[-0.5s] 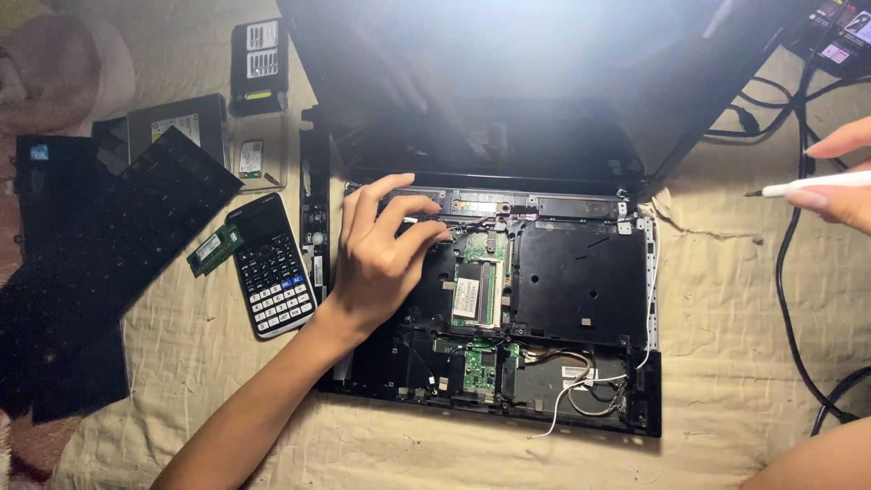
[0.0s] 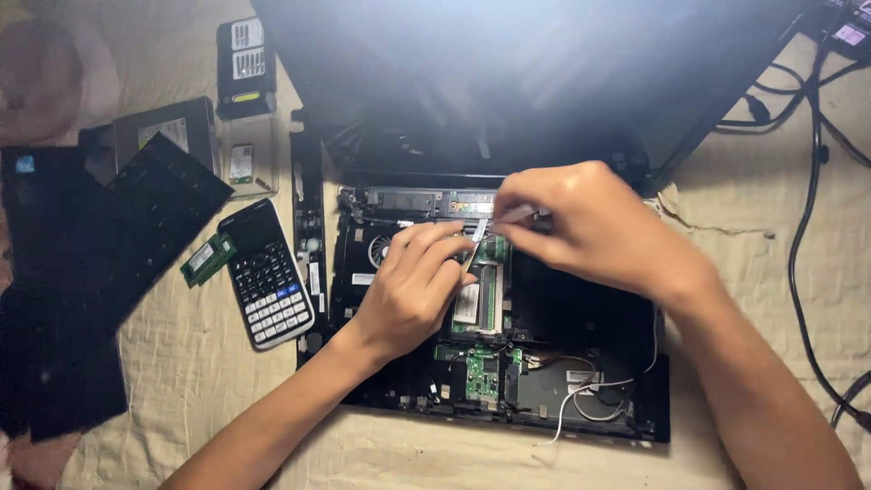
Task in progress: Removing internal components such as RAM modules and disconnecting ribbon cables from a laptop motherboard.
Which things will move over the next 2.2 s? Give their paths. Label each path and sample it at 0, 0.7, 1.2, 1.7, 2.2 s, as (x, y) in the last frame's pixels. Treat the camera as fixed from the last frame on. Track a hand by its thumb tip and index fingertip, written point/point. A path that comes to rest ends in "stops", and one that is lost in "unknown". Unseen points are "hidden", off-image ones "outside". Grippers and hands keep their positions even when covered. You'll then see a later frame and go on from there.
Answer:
left hand: (473, 270)/(459, 270) (474, 273)/(475, 255) (476, 280)/(471, 276) (473, 278)/(470, 271) (472, 281)/(463, 273)
right hand: (509, 232)/(504, 214) (510, 241)/(526, 240) (487, 235)/(523, 239) (494, 242)/(497, 224) (502, 247)/(487, 225)

